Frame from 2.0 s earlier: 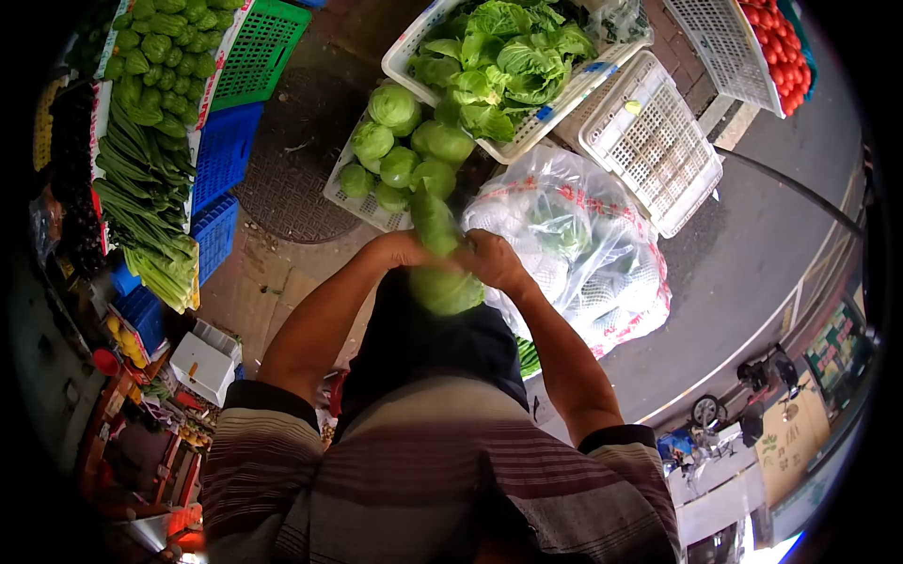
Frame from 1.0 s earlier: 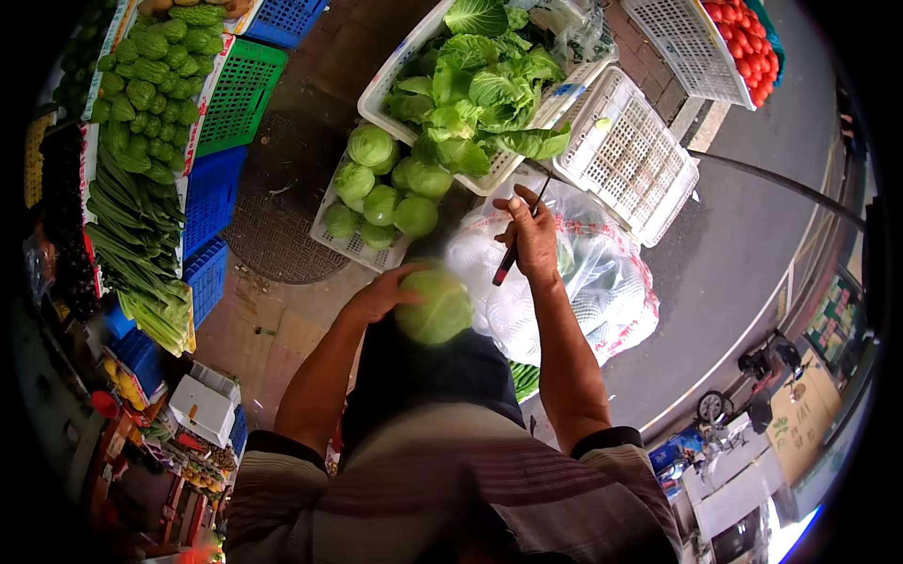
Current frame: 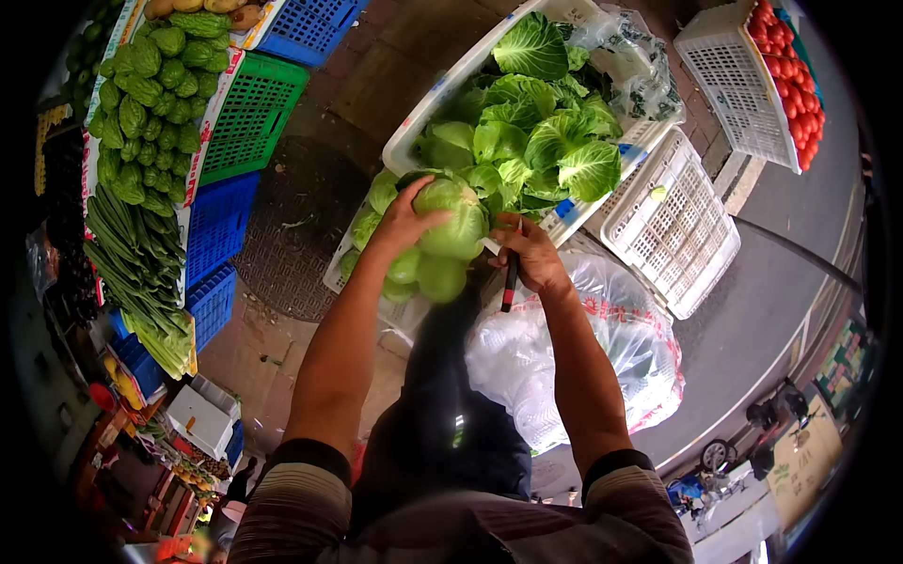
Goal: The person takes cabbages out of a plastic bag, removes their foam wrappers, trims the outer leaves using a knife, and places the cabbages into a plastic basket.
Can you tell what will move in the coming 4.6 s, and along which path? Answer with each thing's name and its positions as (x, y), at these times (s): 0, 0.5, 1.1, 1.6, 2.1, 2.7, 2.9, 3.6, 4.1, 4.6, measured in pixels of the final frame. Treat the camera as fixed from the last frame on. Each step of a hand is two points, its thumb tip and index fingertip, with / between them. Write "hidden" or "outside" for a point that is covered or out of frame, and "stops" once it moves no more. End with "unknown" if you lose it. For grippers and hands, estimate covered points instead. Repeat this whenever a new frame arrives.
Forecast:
green cabbage head: (450, 219) (448, 216) (451, 219) (459, 219) (590, 337) (592, 489) (603, 510) (559, 518) (471, 485) (505, 521)
knife with black and red handle: (511, 271) (481, 212) (519, 234) (550, 253) (637, 360) (618, 474) (625, 505) outside outside (597, 515)
broad ruffled cabbage leaf: hidden hidden hidden hidden hidden hidden hidden (575, 344) (501, 344) (561, 153)
left hand: (448, 214)/(434, 179) (447, 206)/(433, 179) (451, 218)/(438, 189) (411, 208)/(433, 188) (523, 312)/(572, 297) (574, 519)/(616, 485) (584, 556)/(615, 490) (552, 533)/(567, 487) (539, 491)/(558, 462) (461, 523)/(518, 492)
right hand: (503, 225)/(498, 218) (489, 231)/(487, 192) (491, 223)/(492, 201) (522, 217)/(526, 203) (659, 326)/(623, 324) (652, 464)/(624, 445) (648, 493)/(625, 490) outside/(612, 557) outside (580, 530)/(594, 475)

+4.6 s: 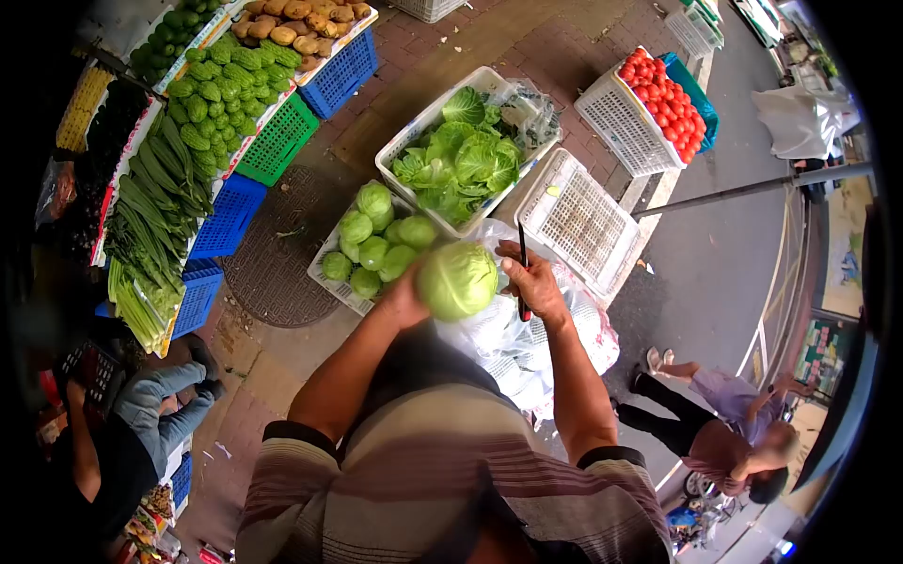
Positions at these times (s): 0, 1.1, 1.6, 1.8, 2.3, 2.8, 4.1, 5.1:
green cabbage head: (457, 281) (492, 310) (494, 302) (491, 295) (494, 298) (485, 301) stops
knife with black and red handle: (523, 271) (527, 355) (533, 354) (521, 329) (514, 328) hidden (512, 320) hidden
left hand: (426, 249)/(461, 254) (483, 272)/(496, 267) (465, 264)/(494, 277) (461, 263)/(498, 276) (464, 267)/(504, 279) (455, 271)/(488, 280) (454, 275)/(471, 259) (477, 303)/(461, 259)
right hand: (508, 256)/(508, 240) (531, 297)/(515, 300) (545, 304)/(526, 299) (520, 338)/(543, 301) (500, 329)/(535, 296) (523, 325)/(535, 301) (519, 291)/(500, 292) (502, 327)/(526, 291)

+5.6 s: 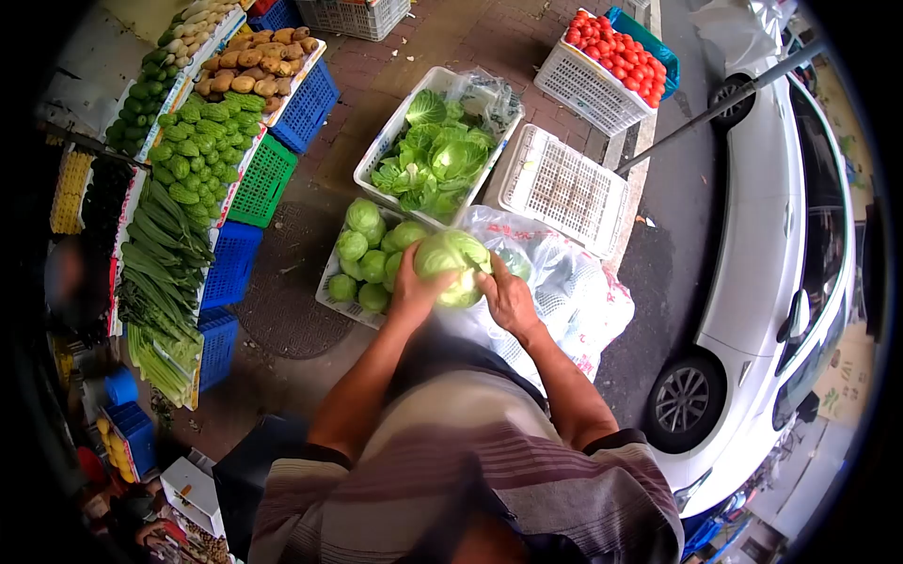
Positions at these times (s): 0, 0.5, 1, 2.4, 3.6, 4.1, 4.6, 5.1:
green cabbage head: (451, 268) (442, 278) (418, 252) (456, 287) (447, 293) (440, 297) (435, 302) (426, 289)
knife with black and red handle: hidden (516, 263) (470, 247) (491, 311) hidden hidden (511, 276) (493, 267)
round cupped cabbage leaf: (471, 254) (487, 229) (448, 158) stops
pale torn cabbage leaf: hidden hidden hidden hidden hidden (475, 270) (494, 269) (492, 268)
left hand: (451, 272)/(427, 241) (406, 269)/(422, 243) (395, 246)/(448, 255) (420, 256)/(455, 259) (428, 272)/(443, 260) (408, 282)/(437, 262) (414, 287)/(443, 268) (417, 273)/(428, 260)
right hand: (479, 277)/(490, 252) (521, 224)/(503, 222) (459, 222)/(447, 219) (491, 251)/(473, 262) (474, 303)/(485, 270) (491, 293)/(477, 273) (488, 275)/(485, 272) (460, 286)/(483, 238)

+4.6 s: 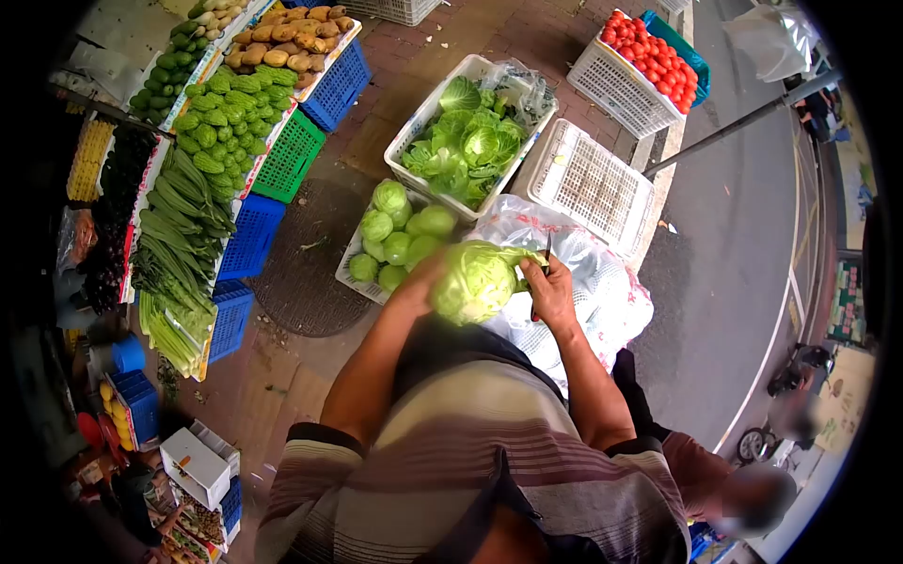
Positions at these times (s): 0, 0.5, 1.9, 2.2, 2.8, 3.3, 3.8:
green cabbage head: (470, 282) (460, 269) (421, 181) (469, 175) (458, 196) (463, 213) (479, 231)
knife with black and red handle: (546, 262) (529, 251) (535, 127) (511, 184) (517, 236) (517, 216) (502, 212)
pale torn cabbage leaf: (519, 259) (517, 258) (517, 110) stops
left hand: (451, 264)/(479, 249) (453, 252)/(463, 240) (382, 163)/(415, 159) (428, 150)/(451, 158) (430, 176)/(453, 168) (419, 187)/(460, 186) (449, 209)/(482, 204)
right hand: (524, 260)/(520, 257) (496, 268)/(521, 222) (522, 105)/(526, 105) (498, 161)/(488, 163) (507, 208)/(496, 220) (517, 231)/(519, 205) (523, 222)/(517, 210)

